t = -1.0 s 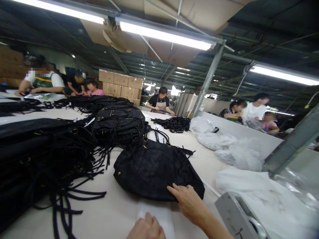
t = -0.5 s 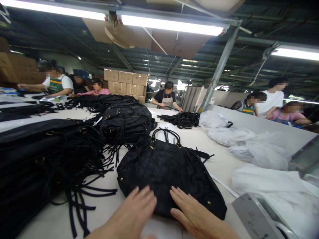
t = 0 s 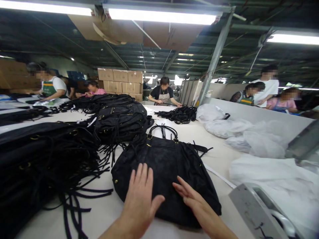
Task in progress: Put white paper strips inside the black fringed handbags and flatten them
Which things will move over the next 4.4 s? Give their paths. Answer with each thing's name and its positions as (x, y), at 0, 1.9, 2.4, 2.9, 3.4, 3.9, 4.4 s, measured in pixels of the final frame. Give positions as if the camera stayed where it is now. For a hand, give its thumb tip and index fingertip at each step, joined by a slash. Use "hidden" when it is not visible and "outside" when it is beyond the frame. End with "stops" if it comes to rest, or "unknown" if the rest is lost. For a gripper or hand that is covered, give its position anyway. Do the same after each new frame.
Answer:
black fringed handbag: (164, 178) (161, 172) (158, 168) (155, 165) (155, 165) (155, 158) (158, 157)
left hand: (168, 208)/(167, 189) (161, 206)/(173, 185) unknown
right hand: (185, 201)/(178, 178) (162, 232)/(159, 195) unknown

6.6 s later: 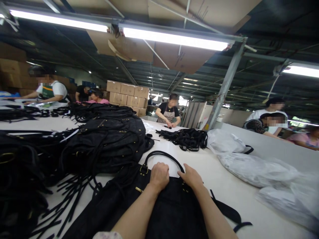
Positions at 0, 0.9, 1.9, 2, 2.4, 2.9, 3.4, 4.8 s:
black fringed handbag: (150, 211) (150, 194) outside outside (183, 237) (175, 235) (152, 217) (135, 205)
narrow white paper strip: outside outside outside outside outside outside outside (186, 164)
left hand: (167, 170)/(168, 171) (174, 146)/(175, 149) unknown
right hand: (179, 172)/(182, 168) (186, 163)/(184, 164) unknown

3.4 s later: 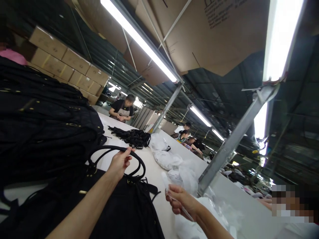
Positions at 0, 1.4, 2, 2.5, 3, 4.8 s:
black fringed handbag: (107, 211) (92, 206) (91, 207) (91, 208) (91, 209) (91, 203)
narrow white paper strip: (173, 197) (136, 162) (135, 159) (135, 159) (137, 173) (133, 150)
left hand: (132, 149)/(131, 149) (136, 156)/(130, 160) (137, 158)/(133, 158) (137, 156)/(137, 155) (133, 161)/(136, 154) (132, 154)/(130, 159)
right hand: (165, 190)/(169, 196) (135, 161)/(138, 164) (138, 161)/(137, 161) (140, 160)/(138, 165) (136, 165)/(136, 168) (130, 149)/(130, 153)

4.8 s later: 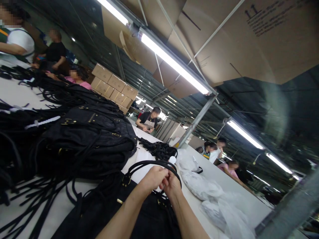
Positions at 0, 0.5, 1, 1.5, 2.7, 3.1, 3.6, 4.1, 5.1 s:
black fringed handbag: (130, 214) (129, 215) (129, 215) (128, 214) (127, 215) (127, 217) (128, 230) outside outside
narrow white paper strip: (169, 166) (164, 191) (179, 195) (171, 172) (168, 174) (170, 165) (202, 237) stops
left hand: (169, 171)/(167, 175) (165, 169)/(166, 162) (168, 173)/(171, 177) (167, 169)/(169, 172) (163, 170)/(168, 170) (161, 170)/(167, 171) (156, 169)/(163, 167) outside unknown
right hand: (164, 164)/(163, 168) (161, 175)/(164, 182) (176, 184)/(176, 183) (174, 175)/(172, 183) (168, 165)/(168, 169) (171, 155)/(174, 159) (170, 201)/(167, 192) outside unknown

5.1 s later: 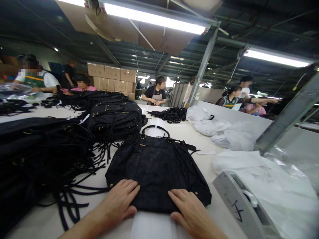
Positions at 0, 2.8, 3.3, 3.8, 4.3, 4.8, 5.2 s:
black fringed handbag: (156, 174) hidden (154, 174) (155, 169) (147, 152) stops

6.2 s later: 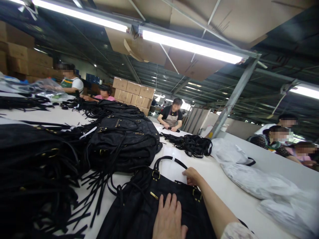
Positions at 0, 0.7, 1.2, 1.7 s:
wide white paper sheet: (172, 170) (186, 162) outside (187, 215)
left hand: (191, 226)/(181, 202) (179, 218)/(180, 202) (167, 214)/(171, 212) (176, 187)/(180, 182)
right hand: (180, 169)/(181, 172) (188, 173)/(187, 170) outside outside/(188, 194)

